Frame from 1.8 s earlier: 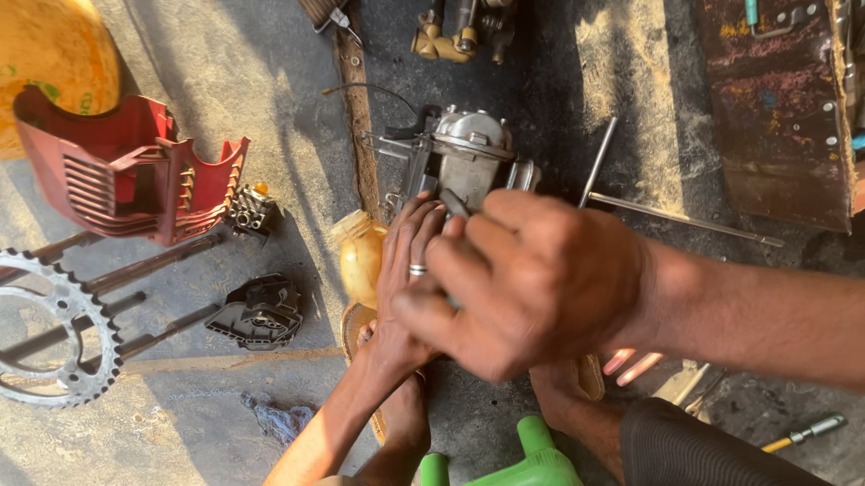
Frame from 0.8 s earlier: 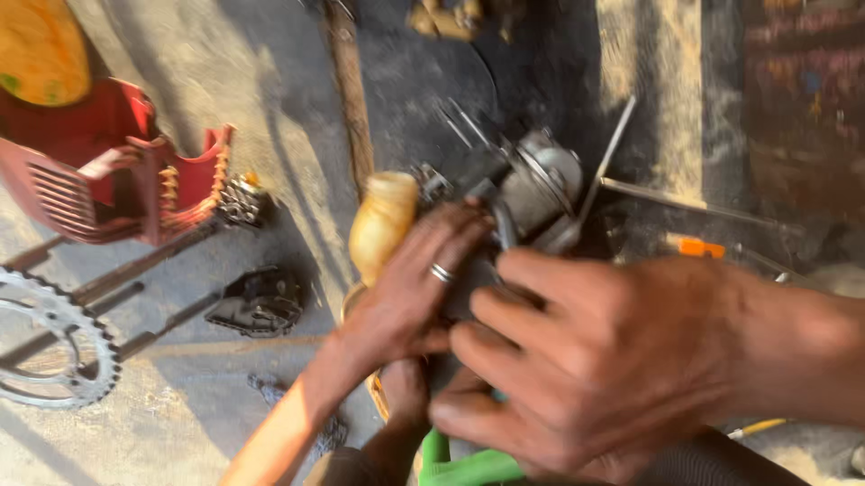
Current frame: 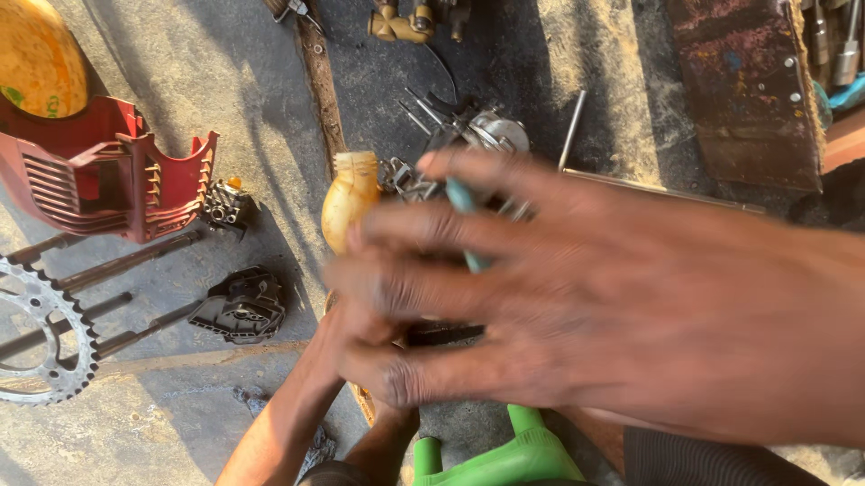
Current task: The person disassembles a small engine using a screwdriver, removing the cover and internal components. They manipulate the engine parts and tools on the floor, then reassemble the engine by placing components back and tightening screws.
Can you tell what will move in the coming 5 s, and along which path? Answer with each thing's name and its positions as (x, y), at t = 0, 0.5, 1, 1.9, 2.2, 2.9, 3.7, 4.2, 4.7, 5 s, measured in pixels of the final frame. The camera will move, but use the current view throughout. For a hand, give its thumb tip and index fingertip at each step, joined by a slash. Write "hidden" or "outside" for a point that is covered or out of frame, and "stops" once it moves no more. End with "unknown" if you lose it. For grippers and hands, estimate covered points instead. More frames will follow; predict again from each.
small engine with yellow fuel tank: (439, 196) (436, 184) (431, 215) (468, 200) (468, 200) (479, 175) (474, 179) (454, 224) (469, 260) (471, 256)
teal T-handle screwdriver: (468, 227) (448, 229) (501, 205) (571, 156) (567, 160) (592, 61) (562, 84) (506, 257) (477, 261) (445, 257)
round black recoil starter cover: hidden hidden (436, 219) (486, 221) (485, 218) (502, 184) (490, 200) (461, 286) (476, 313) (469, 309)
left hand: (466, 259)/(467, 225) (456, 253)/(461, 201) (479, 197)/(466, 185) (506, 172)/(525, 159) (519, 157)/(523, 135) (540, 136)/(523, 114) (528, 137)/(534, 115) (475, 252)/(488, 227) (466, 266)/(482, 253) (461, 270)/(460, 248)
right hand: (532, 382)/(396, 375) (515, 291)/(495, 256) (492, 245)/(476, 159) (586, 144)/(596, 16) (622, 169)/(578, 135) (678, 54)/outside (463, 252)/(476, 149) (457, 321)/(457, 222) (461, 330)/(465, 222) (457, 340)/(450, 221)

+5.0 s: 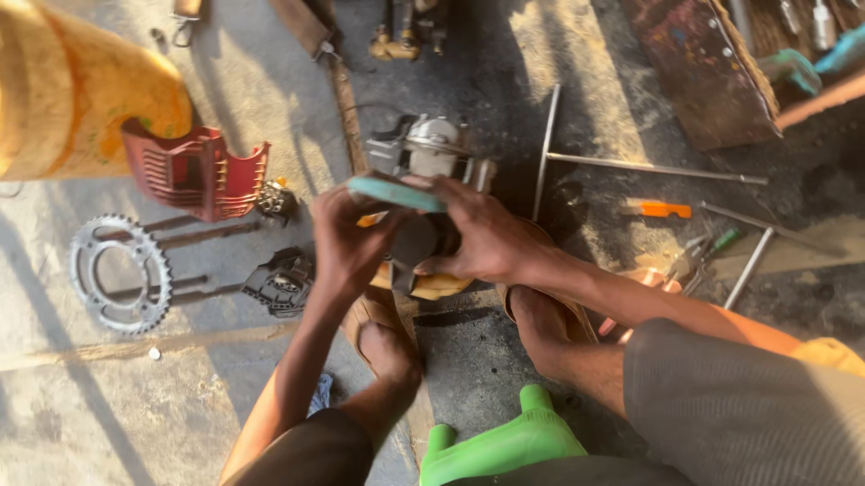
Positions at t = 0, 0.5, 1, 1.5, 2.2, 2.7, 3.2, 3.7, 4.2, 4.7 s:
small engine with yellow fuel tank: (426, 203) (413, 208) (397, 201) (386, 200) (397, 202) stops
teal T-handle screwdriver: (397, 194) (297, 230) (303, 231) (326, 221) (320, 241) (310, 243) (282, 244) (248, 234) (271, 236) (303, 236)
round black recoil starter cover: (416, 240) (388, 249) (378, 239) stops
left hand: (413, 208)/(409, 187) (370, 223)/(385, 204) (349, 214)/(344, 200) (346, 210)/(353, 188) (351, 215)/(351, 194) (363, 225)/(353, 194) (354, 217)/(349, 194) (337, 214)/(334, 198) (305, 260)/(313, 258) (329, 270)/(335, 266)
right hand: (417, 281)/(414, 177) (407, 287)/(400, 183) (402, 246)/(387, 165) (399, 210)/(383, 139) (414, 212)/(399, 151) (412, 215)/(397, 156) (411, 215)/(396, 166) (377, 213)/(368, 201) (401, 287)/(396, 267) (402, 276)/(396, 268)

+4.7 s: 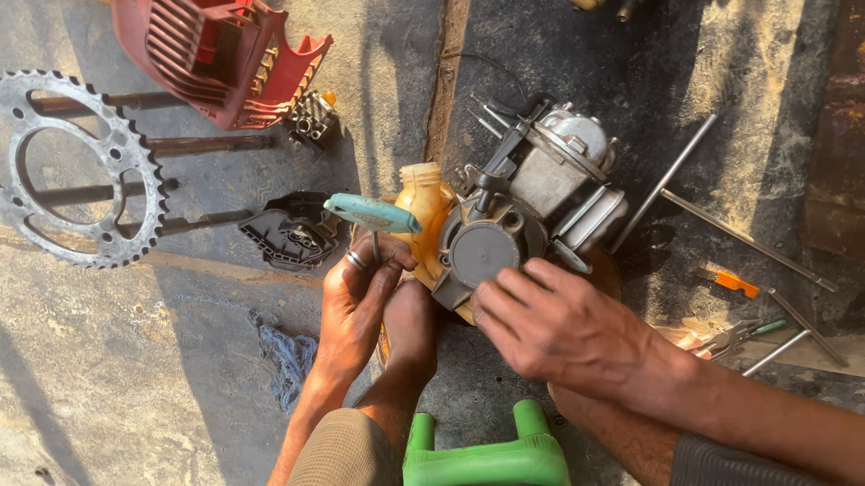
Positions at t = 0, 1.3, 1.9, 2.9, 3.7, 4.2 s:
teal T-handle screwdriver: (372, 213) (381, 246) (275, 230) (327, 184) (402, 215) (401, 240)
left hand: (395, 267)/(406, 267) (444, 304)/(432, 273) (313, 266)/(302, 257) (295, 205)/(295, 198) (364, 281)/(392, 250) (429, 269)/(417, 250)
right hand: (497, 314)/(491, 301) (468, 301)/(453, 262) (506, 264)/(496, 254) (538, 256)/(535, 228) (462, 315)/(476, 210) (408, 285)/(343, 260)

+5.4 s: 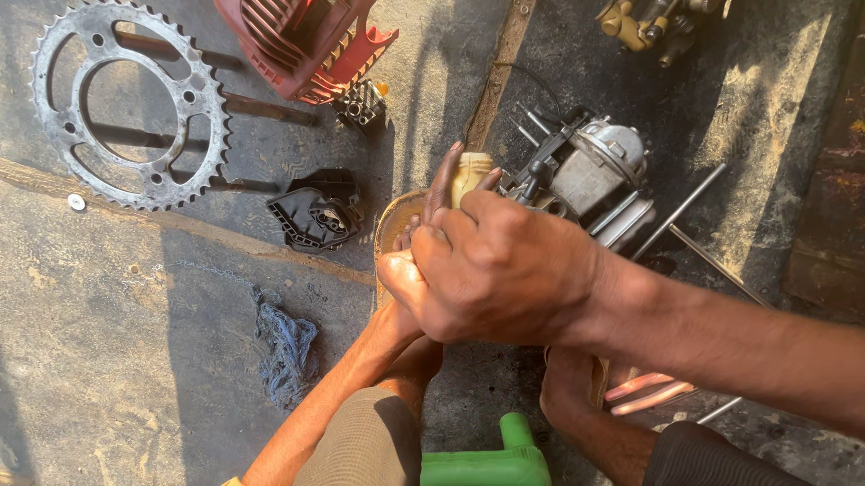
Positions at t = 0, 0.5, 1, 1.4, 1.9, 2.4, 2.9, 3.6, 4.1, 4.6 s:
small engine with yellow fuel tank: (554, 212) (549, 200) (565, 234) (565, 236) (534, 266) stops
teal T-handle screwdriver: hidden hidden hidden hidden (520, 347) (472, 325) (463, 273) (476, 298) (452, 310) (478, 283)
left hand: (488, 221)/(491, 180) (508, 235)/(515, 189) (518, 275)/(546, 235) (499, 314)/(545, 228) (472, 293)/(481, 288) (477, 290)/(468, 247) (470, 298)/(496, 283) (473, 296)/(496, 284) (478, 312)/(503, 282) (476, 285)/(500, 266)
right hand: (398, 269)/(444, 255) (406, 263)/(438, 258) (447, 349)/(494, 335) (550, 371)/(525, 300) (511, 389)/(479, 263) (497, 370)/(470, 269) (512, 327)/(450, 297) (617, 278)/(594, 217) (637, 298)/(615, 232) (615, 299)/(589, 243)

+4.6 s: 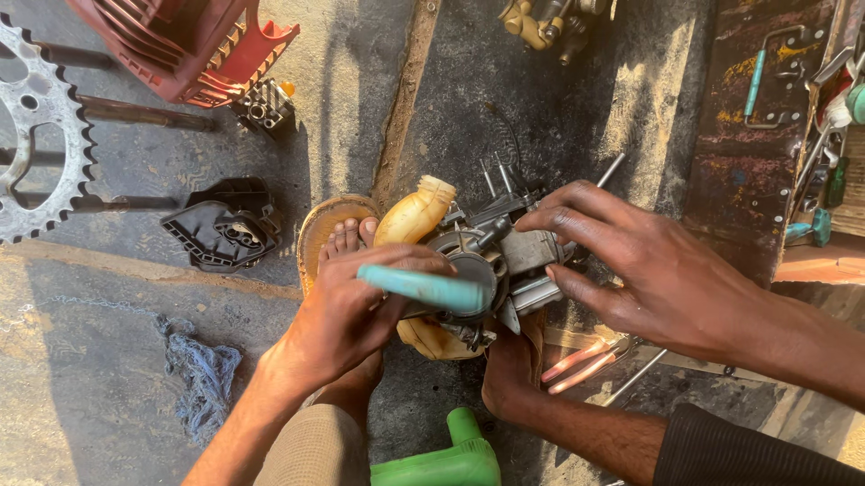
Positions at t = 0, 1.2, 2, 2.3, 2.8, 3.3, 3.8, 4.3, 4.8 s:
teal T-handle screwdriver: (422, 288) (469, 284) (485, 242) (586, 219) (563, 285) (586, 275) (576, 253) (541, 322) (459, 327)
round black recoil starter cover: (465, 279) (465, 279) (465, 279) (465, 279) (462, 286) (459, 283) (401, 275) (368, 277) (379, 275)
left hand: (419, 290)/(443, 267) (433, 294)/(445, 266) (411, 287)/(421, 261) (390, 279)/(399, 265) (481, 340)/(475, 224) (462, 359)/(457, 215) (408, 338)/(393, 216) (357, 330)/(375, 211) (363, 333)/(370, 213)
right hand: (552, 285)/(523, 234) (476, 353)/(447, 231) (461, 317)/(441, 254) (562, 302)/(530, 224) (518, 344)/(508, 303) (530, 325)/(519, 287) (531, 302)/(514, 267) (484, 356)/(498, 327) (446, 394)/(426, 349)

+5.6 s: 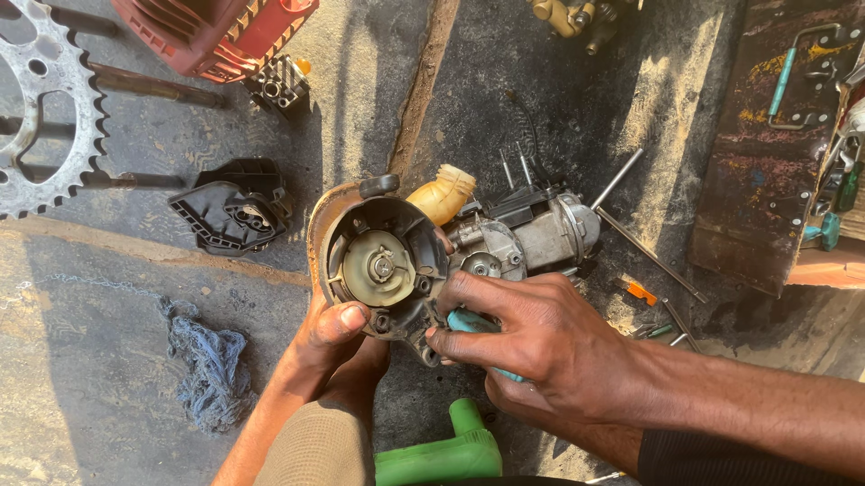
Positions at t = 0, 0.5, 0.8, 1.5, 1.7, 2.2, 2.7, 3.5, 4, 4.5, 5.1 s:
teal T-handle screwdriver: (480, 335) (479, 332) (511, 297) (570, 233) (605, 220) (621, 222) (642, 214) (641, 208) (654, 194) (634, 167) (605, 127)
round black recoil starter cover: (383, 265) (381, 265) (375, 264) (192, 225) (235, 217) (400, 94) (392, 81) stops
left hand: (357, 310)/(403, 236) (356, 311)/(392, 243) (353, 304)/(390, 238) (264, 262)/(169, 180) (286, 258)/(187, 161) (368, 137)/(405, 54) (309, 139)/(310, 116) (240, 166)/(264, 150) (434, 257)/(410, 155) (453, 252)/(434, 170) (435, 230)/(417, 172)
right hand: (481, 350)/(438, 343) (470, 337)/(436, 344) (450, 348)/(440, 342) (534, 225)/(535, 218) (573, 217)/(571, 206) (593, 224)/(586, 215) (608, 218)/(608, 207) (611, 212)/(611, 196) (629, 217)/(625, 185) (641, 193)/(621, 160) (534, 285)/(506, 209)

